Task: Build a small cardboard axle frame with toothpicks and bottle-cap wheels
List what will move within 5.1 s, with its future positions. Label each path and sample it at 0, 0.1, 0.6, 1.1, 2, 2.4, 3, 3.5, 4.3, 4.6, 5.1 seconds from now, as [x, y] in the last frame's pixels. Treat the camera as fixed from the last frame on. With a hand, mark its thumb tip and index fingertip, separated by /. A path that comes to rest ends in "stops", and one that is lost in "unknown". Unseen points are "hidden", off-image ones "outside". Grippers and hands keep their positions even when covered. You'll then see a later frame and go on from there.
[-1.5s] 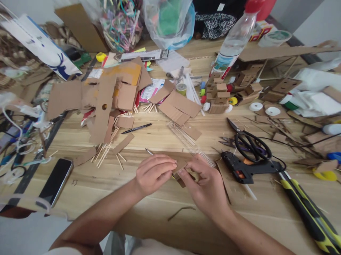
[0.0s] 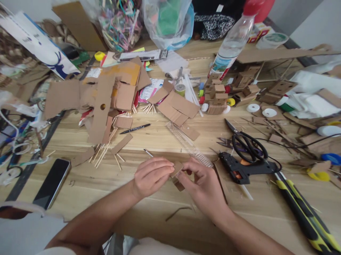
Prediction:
small cardboard axle frame: [178, 177] [179, 177] [179, 170] [175, 171] [177, 189] [177, 172] [172, 166] [173, 167] [174, 168] [175, 170] [174, 171]
long pale pink straw: [192, 203] [192, 202] hidden hidden [195, 221] [195, 195] hidden hidden hidden hidden hidden
left hand: [170, 169]/[176, 171] [169, 169]/[176, 171] [171, 167]/[175, 158] [170, 162]/[169, 168] [172, 174]/[169, 178] [170, 164]/[167, 169] [168, 160]/[168, 164] [171, 163]/[170, 165] [172, 165]/[171, 167] [172, 166]/[172, 169] [170, 167]/[170, 170]
right hand: [179, 171]/[181, 188] [178, 171]/[182, 189] [179, 166]/[181, 180] [173, 168]/[173, 181] [171, 171]/[172, 179] [179, 164]/[177, 167] [176, 162]/[174, 171] [178, 163]/[175, 173] [178, 164]/[175, 172] [178, 165]/[175, 174] [177, 165]/[173, 170]

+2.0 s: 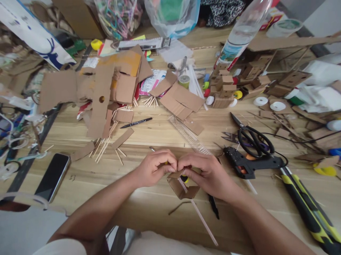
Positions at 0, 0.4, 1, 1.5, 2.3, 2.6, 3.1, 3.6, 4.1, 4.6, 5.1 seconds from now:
small cardboard axle frame: [182, 184] [181, 167] [177, 161] [178, 162] [178, 163] [179, 165] [179, 166] [180, 166] [181, 147] [185, 149] [187, 148]
long pale pink straw: [201, 217] [201, 191] hidden hidden hidden hidden hidden hidden [194, 139] [201, 135] [201, 134]
left hand: [178, 169]/[173, 173] [175, 159]/[171, 164] [172, 155]/[172, 159] [175, 158]/[174, 160] [176, 160]/[175, 162] [176, 161]/[176, 164] [175, 162]/[174, 165] [176, 163]/[177, 166] [172, 150]/[174, 153] [175, 152]/[181, 158] [173, 151]/[181, 158]
right hand: [176, 166]/[176, 175] [183, 159]/[181, 162] [180, 157]/[178, 166] [183, 158]/[179, 168] [182, 159]/[179, 167] [182, 160]/[179, 169] [182, 160]/[177, 165] [183, 161]/[179, 170] [180, 154]/[181, 151] [183, 152]/[179, 155] [184, 153]/[178, 157]

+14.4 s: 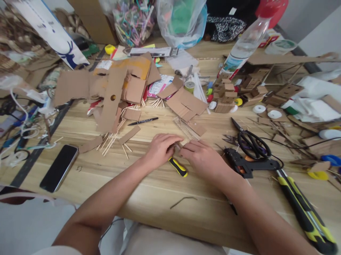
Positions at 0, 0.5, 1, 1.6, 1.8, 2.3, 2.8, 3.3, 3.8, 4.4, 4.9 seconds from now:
small cardboard axle frame: [177, 149] [177, 149] [174, 144] [167, 144] [168, 154] [166, 160] [162, 166] stops
long pale pink straw: hidden [189, 163] [175, 161] [161, 161] [162, 169] [156, 169] [151, 172] stops
large black scissors: [249, 141] [249, 141] [249, 141] [249, 141] [247, 137] [254, 141] [204, 189] [194, 186] stops
left hand: [169, 146]/[183, 140] [171, 146]/[170, 141] [176, 140]/[172, 139] [174, 139]/[164, 137] [177, 145]/[167, 143] [173, 151]/[168, 153] [169, 156]/[165, 156] [172, 157]/[170, 156] stops
right hand: [184, 152]/[178, 155] [229, 166]/[219, 158] [290, 190]/[277, 191] [291, 174]/[290, 174] [258, 146]/[258, 149] [255, 146]/[249, 139] [200, 209]/[192, 186] [181, 197]/[188, 185] [184, 192]/[183, 186] [182, 199]/[184, 188] [184, 192]/[186, 191]

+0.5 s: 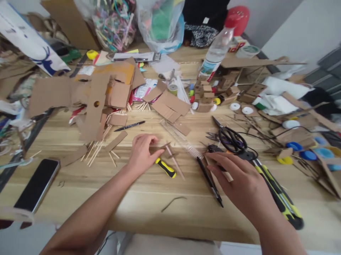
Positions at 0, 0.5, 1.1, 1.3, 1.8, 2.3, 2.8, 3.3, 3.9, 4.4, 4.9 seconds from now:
small cardboard axle frame: [165, 151] [160, 147] [153, 148] [155, 157] [151, 164] [147, 170] stops
long pale pink straw: [176, 164] [162, 164] [148, 165] [149, 173] [141, 175] [136, 178] [138, 178] [136, 178] stops
large black scissors: [229, 137] [229, 137] [229, 137] [226, 134] [229, 137] [190, 188] [180, 186] stops
left hand: [159, 148]/[157, 144] [161, 142]/[158, 142] [159, 142]/[150, 140] [162, 147]/[153, 146] [156, 154]/[154, 156] [153, 160]/[151, 160] [155, 161]/[155, 160] stops
right hand: [211, 162]/[202, 156] [262, 178]/[254, 180] [262, 163]/[262, 163] [235, 141]/[236, 144] [230, 141]/[226, 135] [185, 208]/[180, 187] [169, 199]/[175, 185] [171, 194]/[171, 188] [169, 201]/[171, 190] [171, 193]/[173, 192] [170, 195]/[171, 192]

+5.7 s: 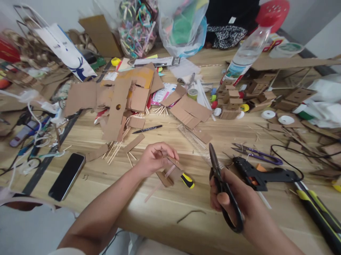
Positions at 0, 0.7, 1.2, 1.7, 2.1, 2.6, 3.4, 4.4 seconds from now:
small cardboard axle frame: [169, 171] [171, 151] [179, 154] [177, 157] [179, 162] [183, 161] [185, 157] [174, 160]
long pale pink straw: [158, 185] [177, 167] [189, 168] [189, 170] [193, 170] [197, 167] [200, 162] hidden
large black scissors: [222, 188] [199, 176] [215, 176] [216, 176] [219, 177] [224, 175] [227, 169] [193, 156]
left hand: [175, 162]/[171, 159] [165, 146]/[162, 149] [183, 172]/[181, 142] [185, 172]/[183, 149] [173, 162]/[174, 141] [181, 171]/[178, 151] [181, 174]/[177, 144] [177, 158]/[181, 155]
right hand: [206, 182]/[210, 192] [175, 176]/[190, 176] [187, 177]/[204, 177] [189, 177]/[205, 177] [196, 179]/[210, 177] [202, 171]/[217, 172] [204, 166]/[220, 165] [193, 158]/[190, 154]

